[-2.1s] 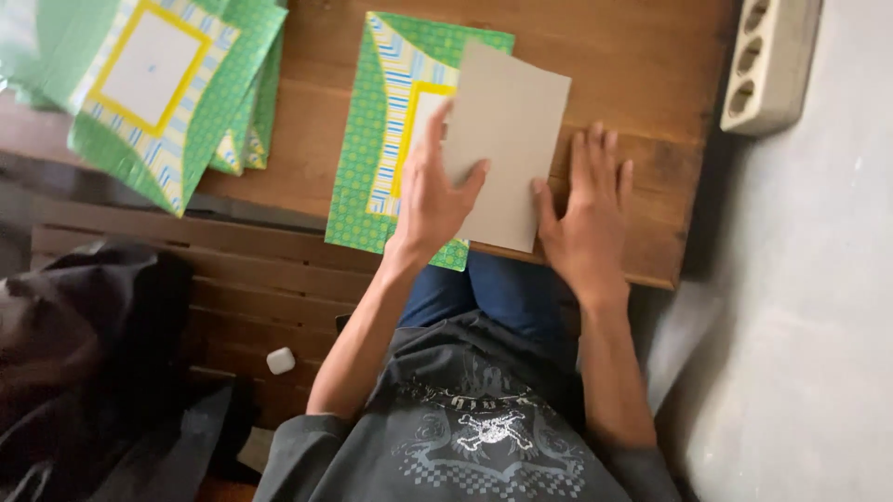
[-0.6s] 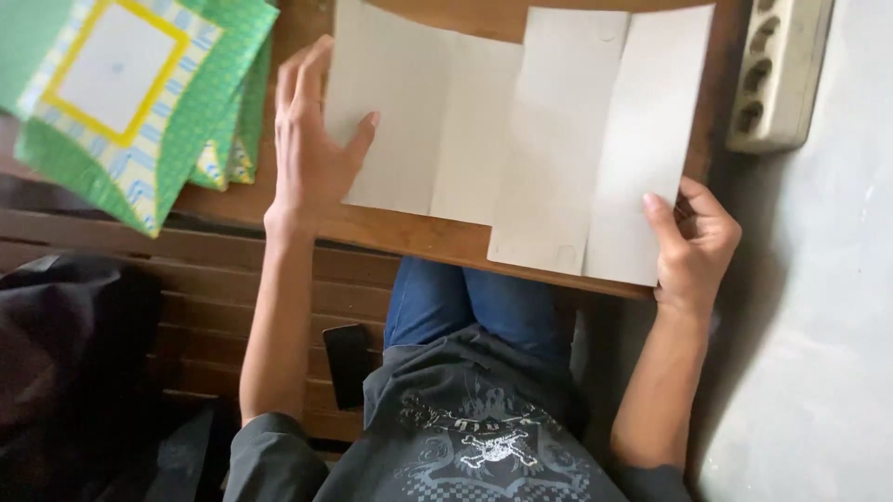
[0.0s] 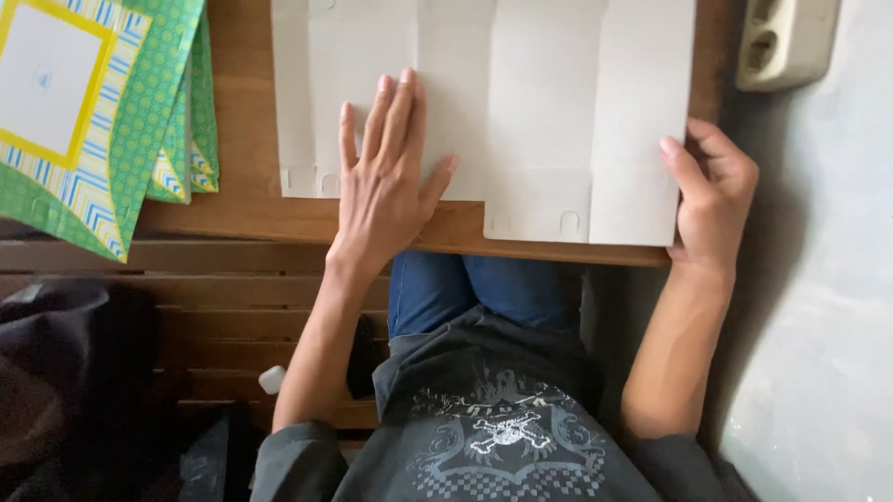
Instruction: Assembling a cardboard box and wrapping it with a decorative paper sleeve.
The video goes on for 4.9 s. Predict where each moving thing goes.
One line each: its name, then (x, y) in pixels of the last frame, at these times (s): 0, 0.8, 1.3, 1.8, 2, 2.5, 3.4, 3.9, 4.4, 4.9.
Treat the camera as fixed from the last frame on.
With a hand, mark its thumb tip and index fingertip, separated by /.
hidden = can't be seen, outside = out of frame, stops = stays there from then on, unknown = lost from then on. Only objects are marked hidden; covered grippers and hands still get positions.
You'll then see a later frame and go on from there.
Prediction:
green patterned cardboard box blank with white inside: (488, 109) (499, 102) (506, 102) (500, 107) (500, 106) (501, 105) (484, 104) (481, 108) (485, 109) (490, 108)
left hand: (455, 156)/(418, 86) (495, 141)/(424, 68) (559, 224)/(589, 170) (465, 129)/(429, 46) (473, 143)/(461, 63) (535, 205)/(561, 150) (573, 173)/(574, 159) (577, 161)/(573, 150) (577, 161)/(571, 153) (571, 149)/(610, 118)
right hand: (665, 143)/(662, 124) (671, 255)/(643, 221) (666, 244)/(649, 218) (660, 239)/(646, 219) (658, 223)/(663, 198) (632, 173)/(642, 173) (567, 151)/(571, 160) (582, 242)/(604, 227) (606, 211)/(602, 207) (600, 180)/(593, 192)

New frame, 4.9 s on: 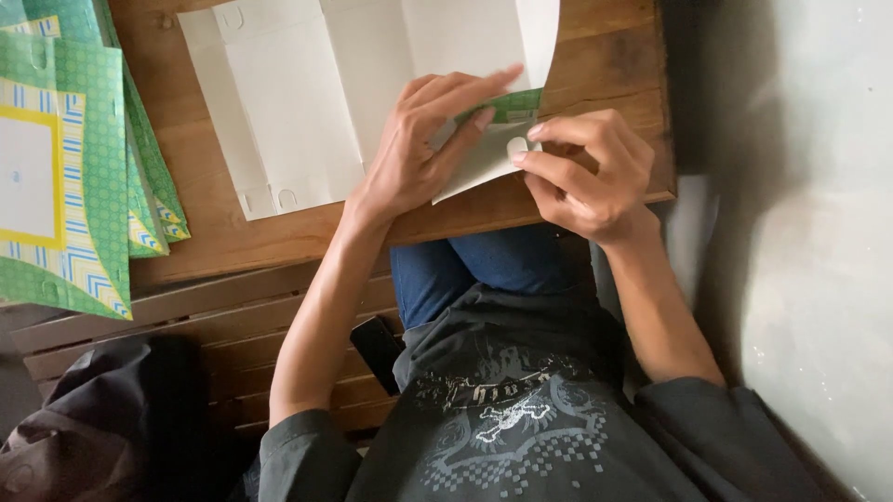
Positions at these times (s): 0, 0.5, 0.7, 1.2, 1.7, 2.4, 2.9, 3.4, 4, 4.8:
green patterned cardboard box blank with white inside: (391, 95) (379, 94) (379, 95) (385, 96) (387, 103) (390, 110) (389, 107) (390, 112) (382, 113) (378, 117)
left hand: (489, 114)/(513, 72) (475, 111)/(509, 82) (486, 121)/(515, 104) (495, 132)/(524, 111) (495, 141)/(517, 118) (501, 144)/(527, 120) (509, 147)/(533, 123) (507, 153)/(524, 133) (492, 145)/(507, 151) (491, 159)/(507, 151)
right hand: (531, 137)/(520, 154) (533, 141)/(522, 153) (535, 134)/(525, 148) (546, 134)/(518, 146) (552, 136)/(532, 149) (566, 144)/(529, 144) (568, 140)/(530, 141) (567, 134)/(535, 144) (537, 134)/(520, 153) (530, 150)/(521, 167)

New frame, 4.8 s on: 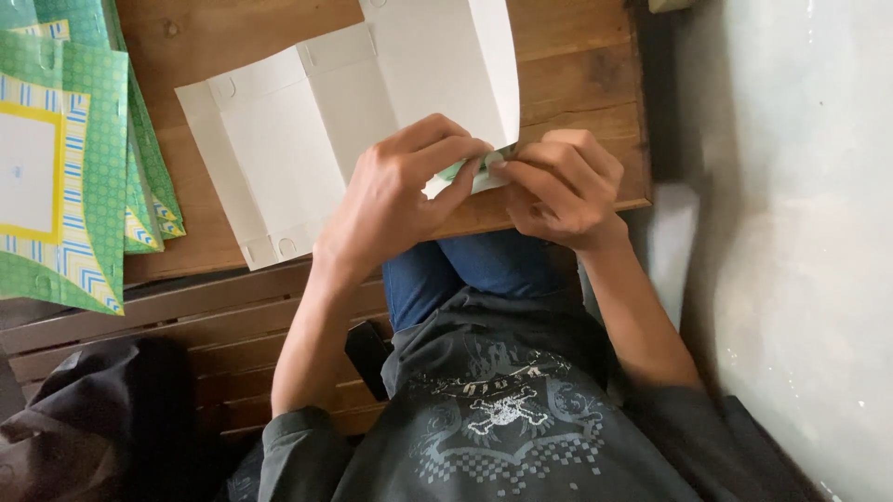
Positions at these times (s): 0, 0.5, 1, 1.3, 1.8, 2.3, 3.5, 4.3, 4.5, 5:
green patterned cardboard box blank with white inside: (371, 119) (369, 121) (373, 125) (370, 124) (362, 121) (358, 118) (358, 125) (358, 125) (360, 126) (357, 134)
left hand: (476, 160)/(491, 152) (475, 167)/(490, 165) (492, 193)/(501, 163) (489, 191)/(496, 157) (484, 199)/(489, 164) (465, 175)/(478, 171) (470, 173)/(483, 168) (459, 174)/(475, 168) (464, 179)/(477, 174) (463, 187)/(476, 177)
right hand: (513, 152)/(504, 168) (508, 155)/(501, 170) (507, 154)/(501, 168) (505, 159)/(501, 172) (498, 163)/(499, 180) (495, 168)/(494, 188) (503, 154)/(497, 171) (506, 156)/(496, 172) (506, 155)/(499, 170) (506, 160)/(490, 168)

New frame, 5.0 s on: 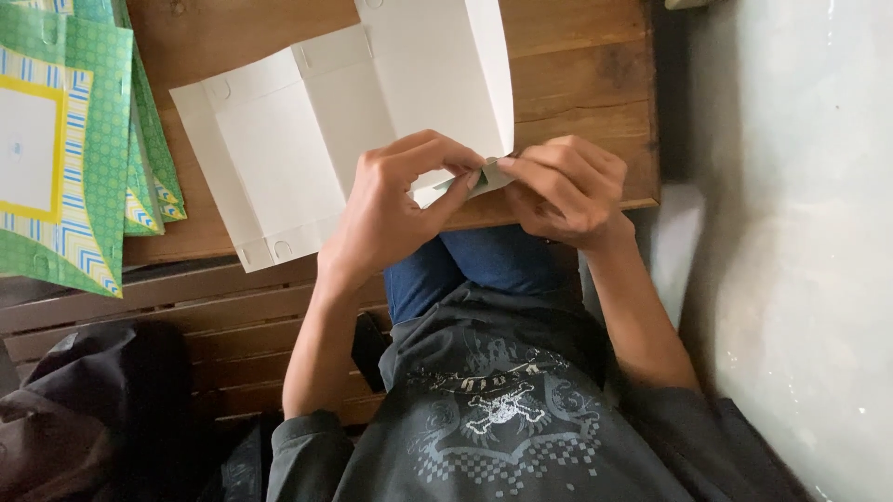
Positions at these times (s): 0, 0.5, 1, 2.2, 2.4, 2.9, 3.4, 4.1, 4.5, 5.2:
green patterned cardboard box blank with white inside: (366, 120) (373, 144) (362, 137) (362, 141) (358, 139) (364, 145) (363, 152) stops
left hand: (472, 178)/(486, 167) (472, 185)/(491, 178) (463, 166)/(481, 157) (471, 170)/(488, 165) (474, 173)/(486, 167) (480, 175)/(494, 162) (479, 157)/(489, 159) (485, 169)/(492, 163) (484, 173)/(491, 167) (482, 182)/(500, 167)
right hand: (516, 152)/(500, 159) (525, 159)/(505, 168) (499, 162)/(493, 169) (509, 156)/(498, 166) (503, 158)/(497, 169) (521, 155)/(499, 171) (510, 162)/(497, 173) (517, 159)/(502, 176) (520, 159)/(499, 174) (513, 158)/(507, 174)

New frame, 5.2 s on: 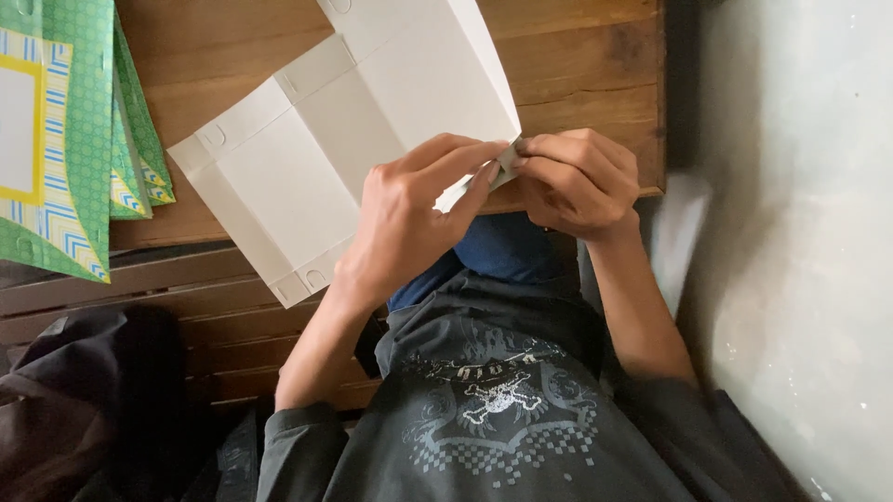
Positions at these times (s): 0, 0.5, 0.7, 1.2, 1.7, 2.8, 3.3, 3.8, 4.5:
left hand: (487, 167)/(507, 152) (508, 184)/(508, 148) (499, 183)/(514, 156) (501, 187)/(504, 175) (510, 165)/(508, 171) (503, 157)/(500, 177) (505, 157)/(505, 177) (498, 187)/(493, 185) (510, 187)/(501, 188)
right hand: (519, 143)/(513, 160) (518, 151)/(523, 148) (522, 157)/(518, 139) (518, 166)/(530, 155) (525, 165)/(528, 159) (509, 200)/(519, 176) (521, 174)/(527, 173) (518, 158)/(528, 162) (515, 169)/(531, 179)

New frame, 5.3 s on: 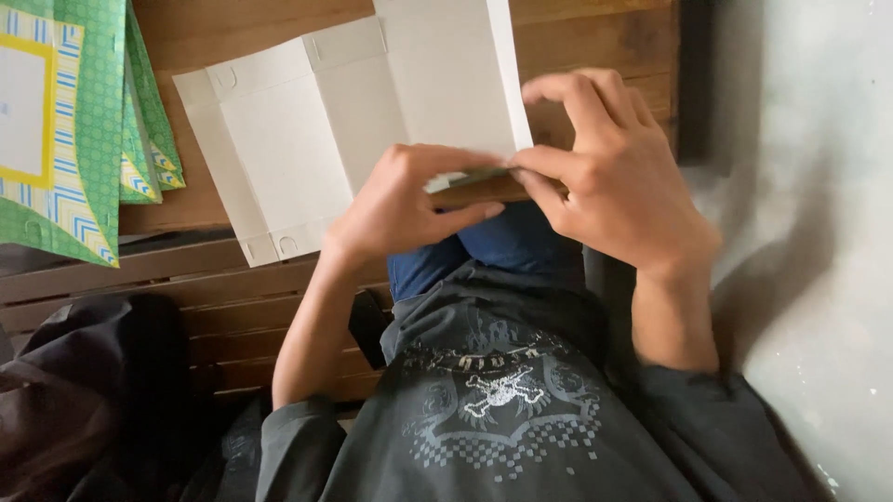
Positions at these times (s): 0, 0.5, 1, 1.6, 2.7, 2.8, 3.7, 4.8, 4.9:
green patterned cardboard box blank with white inside: (374, 117) (368, 116) (407, 96) (470, 72) (473, 63) (475, 49) (415, 22) (316, 39) (317, 39)
left hand: (496, 210)/(505, 163) (432, 218)/(380, 153) (450, 194)/(436, 152) (480, 166)/(476, 162) (449, 74)/(456, 15) (449, 50)/(458, 17) (501, 77)/(493, 39) (301, 154)/(300, 155) (289, 155)/(294, 158)
right hand: (514, 160)/(523, 162) (542, 87)/(550, 1) (574, 111)/(554, 74) (601, 178)/(645, 56) (525, 209)/(641, 111) (523, 213)/(621, 119) (388, 281)/(416, 177) (413, 205)/(374, 159) (404, 215)/(376, 160)

